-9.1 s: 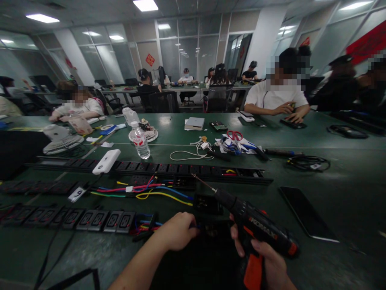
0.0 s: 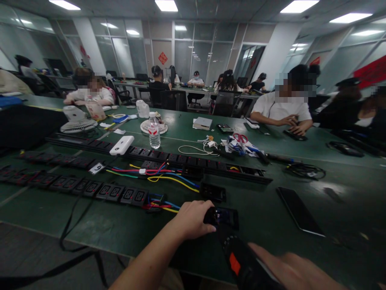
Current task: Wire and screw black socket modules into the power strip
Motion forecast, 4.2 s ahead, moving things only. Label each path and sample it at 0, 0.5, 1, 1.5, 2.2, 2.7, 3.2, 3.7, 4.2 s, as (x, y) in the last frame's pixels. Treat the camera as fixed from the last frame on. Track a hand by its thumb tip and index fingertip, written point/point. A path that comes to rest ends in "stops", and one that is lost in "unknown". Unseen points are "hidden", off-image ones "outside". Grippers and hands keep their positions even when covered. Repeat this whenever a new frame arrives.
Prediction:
black and orange cordless drill: hidden hidden (241, 269) (239, 279) (233, 286) outside outside outside outside
left hand: (214, 228)/(213, 210) (213, 225)/(214, 208) (211, 220)/(214, 206) stops

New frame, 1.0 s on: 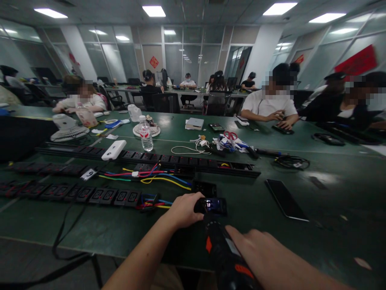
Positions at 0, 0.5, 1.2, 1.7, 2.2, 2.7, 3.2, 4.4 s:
black and orange cordless drill: (224, 254) (222, 263) (219, 271) (224, 279) (224, 282) (223, 278) stops
right hand: (239, 284)/(226, 249) outside/(223, 255) outside/(223, 259) outside/(225, 267) outside/(221, 270) outside/(221, 267) outside/(220, 271) outside/(222, 271)

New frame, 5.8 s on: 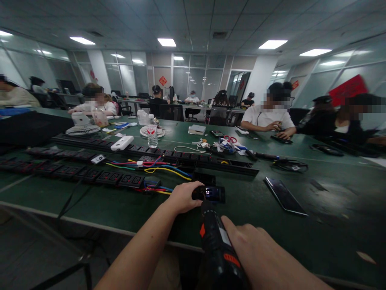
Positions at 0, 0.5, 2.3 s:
black and orange cordless drill: (219, 241) (219, 242) (229, 248)
right hand: (230, 277)/(217, 235) (235, 272)/(217, 234) (239, 272)/(216, 234)

